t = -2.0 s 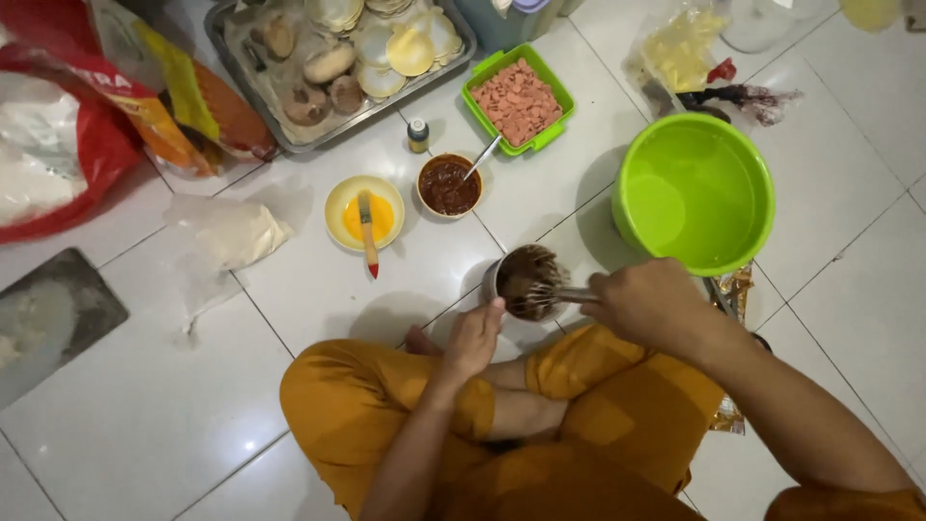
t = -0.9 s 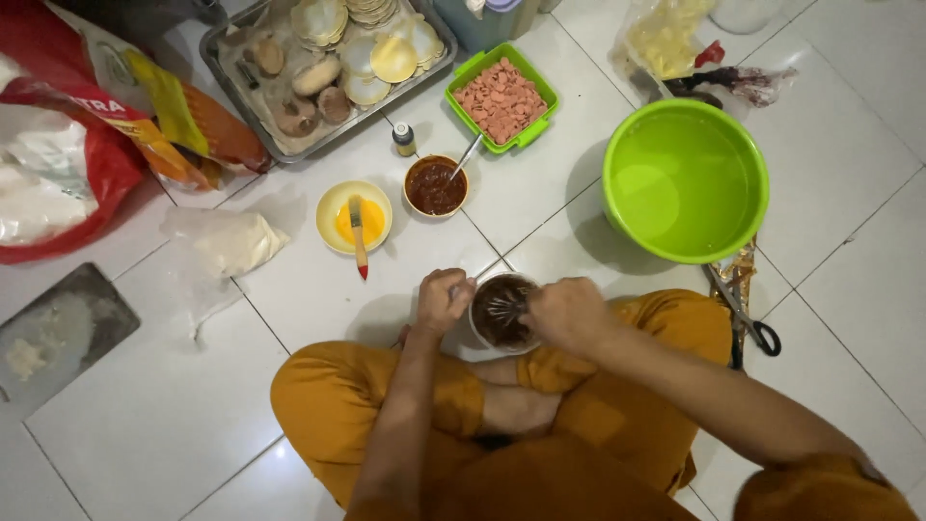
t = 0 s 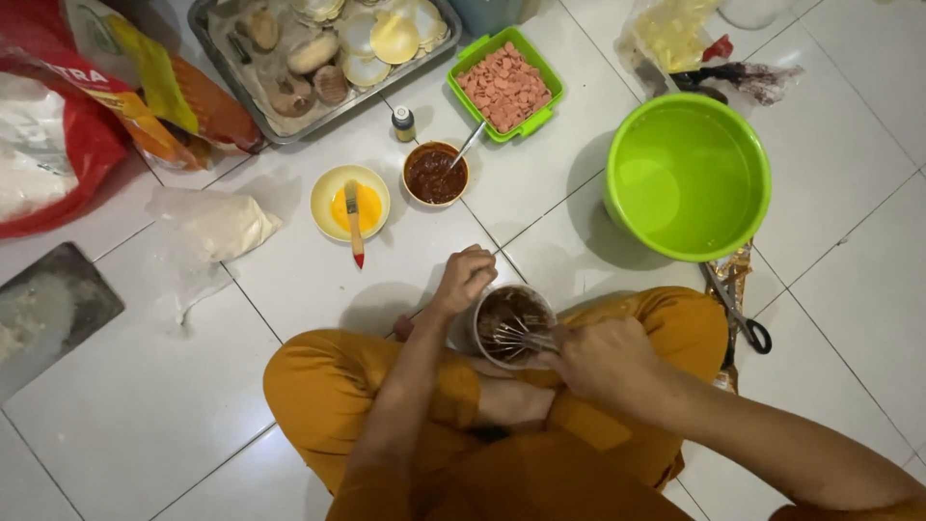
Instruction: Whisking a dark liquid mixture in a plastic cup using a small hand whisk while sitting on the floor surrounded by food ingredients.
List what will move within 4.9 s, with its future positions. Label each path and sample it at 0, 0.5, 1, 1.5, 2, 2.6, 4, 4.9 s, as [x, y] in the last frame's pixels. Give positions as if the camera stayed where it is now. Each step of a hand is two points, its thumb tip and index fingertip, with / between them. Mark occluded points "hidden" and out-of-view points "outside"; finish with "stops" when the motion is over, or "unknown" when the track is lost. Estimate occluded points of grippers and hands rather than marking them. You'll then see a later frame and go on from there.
small metal hand whisk: [538, 340] [536, 335] [532, 343] [527, 335] [524, 327] [518, 323] [553, 328] [534, 323]
left hand: [497, 269]/[484, 284] [523, 279]/[505, 283] stops
right hand: [550, 356]/[571, 343] [544, 353]/[572, 357] [551, 362]/[562, 365] [523, 350]/[540, 353] [516, 335]/[534, 336] [521, 327]/[537, 322] [627, 321]/[583, 344] [558, 299]/[541, 329]

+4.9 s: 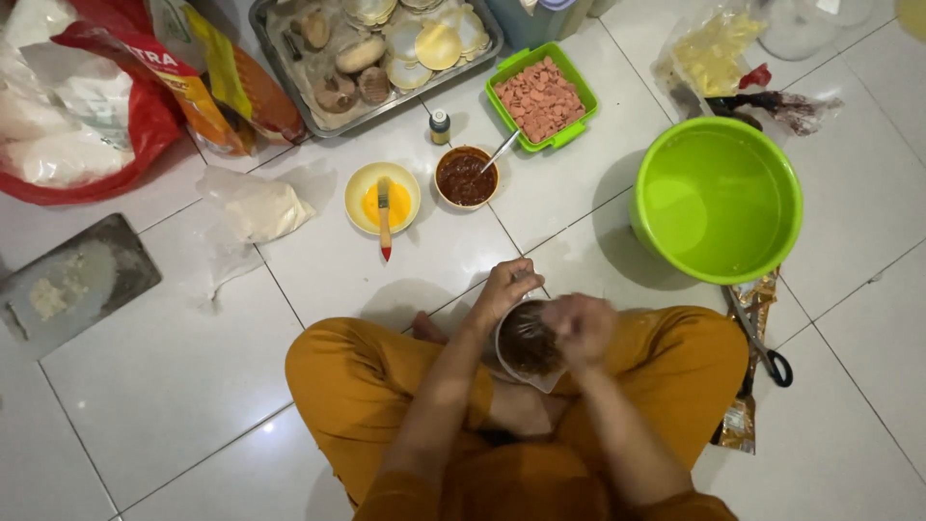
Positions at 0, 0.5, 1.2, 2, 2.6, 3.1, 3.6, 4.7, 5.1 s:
small metal hand whisk: [553, 327] [546, 340] [538, 335] [568, 331] [546, 337] [565, 334] [570, 341] [573, 350] [561, 335]
left hand: [542, 284]/[528, 290] [542, 282]/[529, 288] [533, 266]/[531, 287] [532, 270]/[541, 283] [538, 274]/[541, 288] [527, 272]/[531, 285] stops
right hand: [579, 305]/[559, 334] [573, 306]/[551, 356] [541, 304]/[532, 347] [632, 277]/[590, 332] [556, 294]/[541, 340] [588, 286]/[571, 336] [601, 302]/[584, 365] [650, 302]/[609, 366] [620, 281]/[576, 327]

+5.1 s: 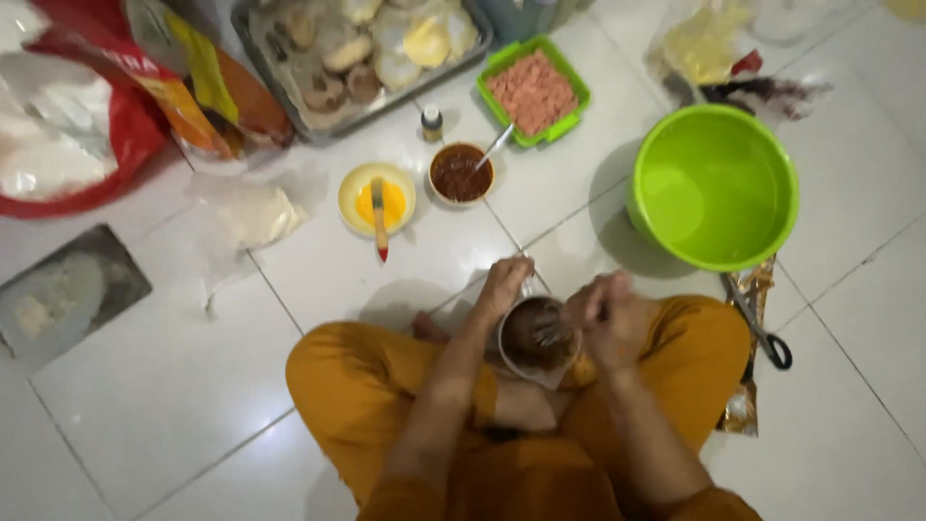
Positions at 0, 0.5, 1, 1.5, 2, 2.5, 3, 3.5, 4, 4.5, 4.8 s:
small metal hand whisk: [569, 326] [565, 340] [559, 355] [554, 336] [607, 348] [596, 347] [579, 326] [537, 339] [596, 329] [549, 331] [560, 339]
right hand: [625, 269]/[583, 317] [623, 284]/[578, 323] [604, 315]/[576, 357] [584, 308]/[559, 349] [763, 326]/[698, 366] [707, 325]/[709, 354] [652, 285]/[612, 332] [511, 334]/[521, 370] [702, 280]/[661, 338] [551, 304]/[550, 345] [565, 345]/[580, 330]

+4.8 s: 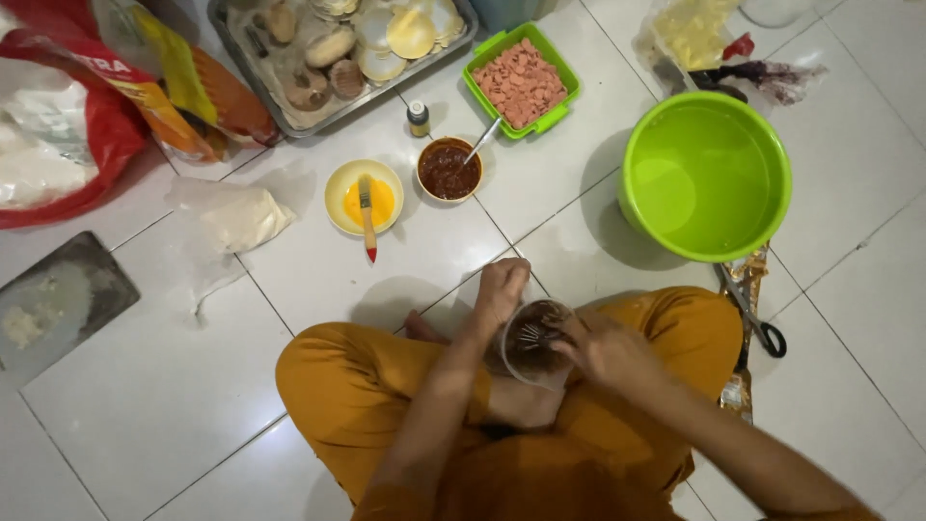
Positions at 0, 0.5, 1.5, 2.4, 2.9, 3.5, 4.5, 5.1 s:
clear plastic measuring cup: [538, 343] [529, 342] [530, 346] [522, 348] [511, 350] [504, 335] stops
small metal hand whisk: [550, 337] [556, 363] [557, 373] [555, 357] [551, 364] [512, 325] [512, 328] [512, 333]
left hand: [526, 268]/[528, 283] [567, 283]/[556, 298] [564, 293]/[561, 294] [568, 300]/[554, 310] [511, 277]/[509, 292] [513, 267]/[506, 276] [508, 262]/[507, 274] [511, 265]/[514, 275]
right hand: [555, 344]/[570, 328] [544, 359]/[551, 371] [566, 360]/[574, 392] [578, 359]/[578, 358] [572, 379]/[590, 404] [514, 342]/[522, 352] [517, 344]/[528, 352] [522, 345]/[531, 353]

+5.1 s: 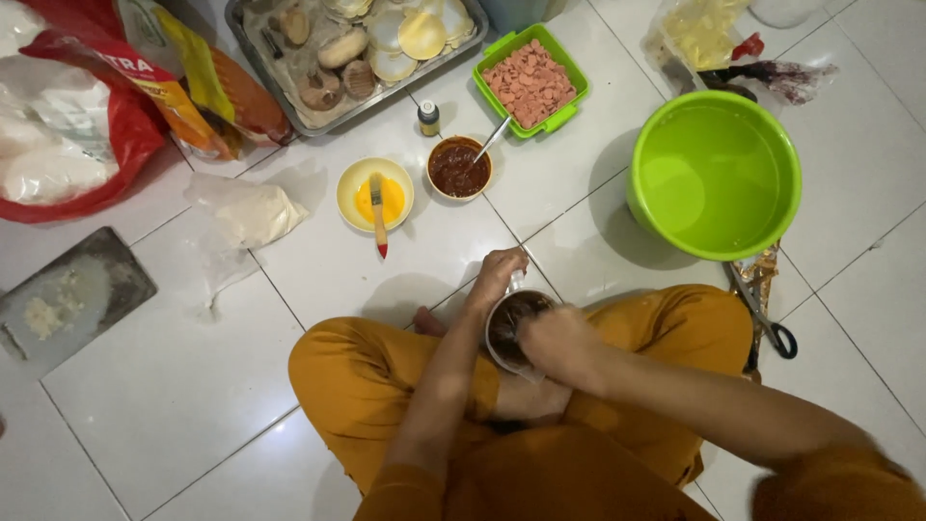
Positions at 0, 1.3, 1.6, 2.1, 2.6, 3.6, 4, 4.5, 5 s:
small metal hand whisk: [525, 327] [542, 328] [550, 337] [534, 332] [522, 324] [527, 335] [551, 338] [537, 329] [533, 322]
left hand: [524, 261]/[527, 270] [523, 258]/[525, 271] [522, 257]/[523, 270] [520, 261]/[525, 271] [523, 260]/[528, 273] [523, 260]/[529, 271] [534, 270]/[540, 279] [521, 267]/[527, 276] [485, 257]/[494, 270]
right hand: [535, 338]/[544, 346] [551, 344]/[577, 342] [566, 354]/[585, 347] [552, 351]/[565, 348] [531, 329]/[537, 332] [532, 352]/[553, 350] [562, 352]/[581, 335] [539, 335]/[550, 315] [530, 299]/[527, 331]

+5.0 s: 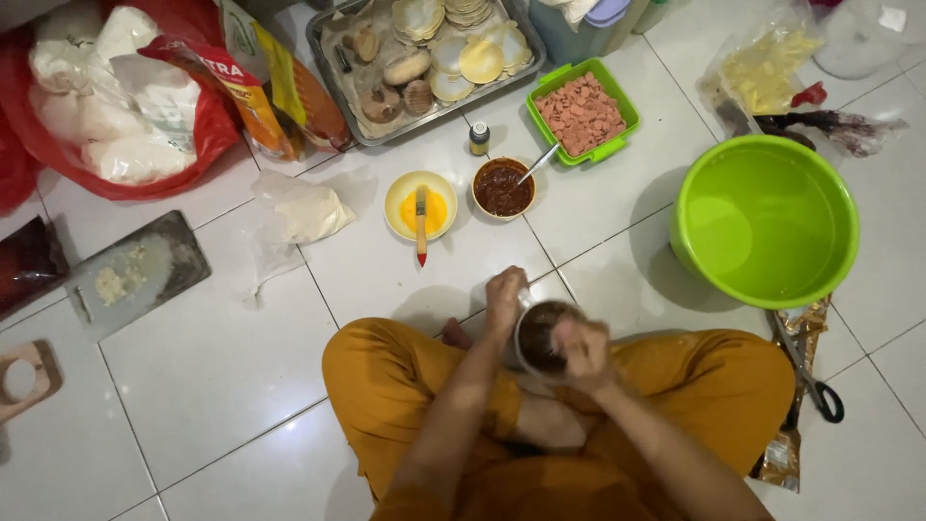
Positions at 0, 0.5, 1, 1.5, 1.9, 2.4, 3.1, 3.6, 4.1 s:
clear plastic measuring cup: [547, 340] [574, 282] [574, 285] [582, 282] [576, 281] [582, 282] [597, 302] [607, 296] [600, 300]
small metal hand whisk: [561, 343] [596, 274] [593, 278] [609, 293] [587, 272] [609, 282] [619, 306] [652, 298] [613, 310]
left hand: [518, 274]/[526, 288] [550, 301]/[542, 330] [567, 316]/[545, 354] [565, 311]/[543, 350] [569, 313]/[543, 350] [568, 309]/[545, 346] [595, 336]/[565, 353] [610, 341]/[569, 353] [612, 356]/[576, 363]
right hand: [561, 320]/[554, 351] [640, 237]/[602, 265] [629, 236]/[595, 263] [676, 271]/[631, 300] [607, 240]/[589, 284] [682, 230]/[649, 267] [653, 264]/[636, 304] [762, 257]/[721, 299] [654, 280]/[636, 322]

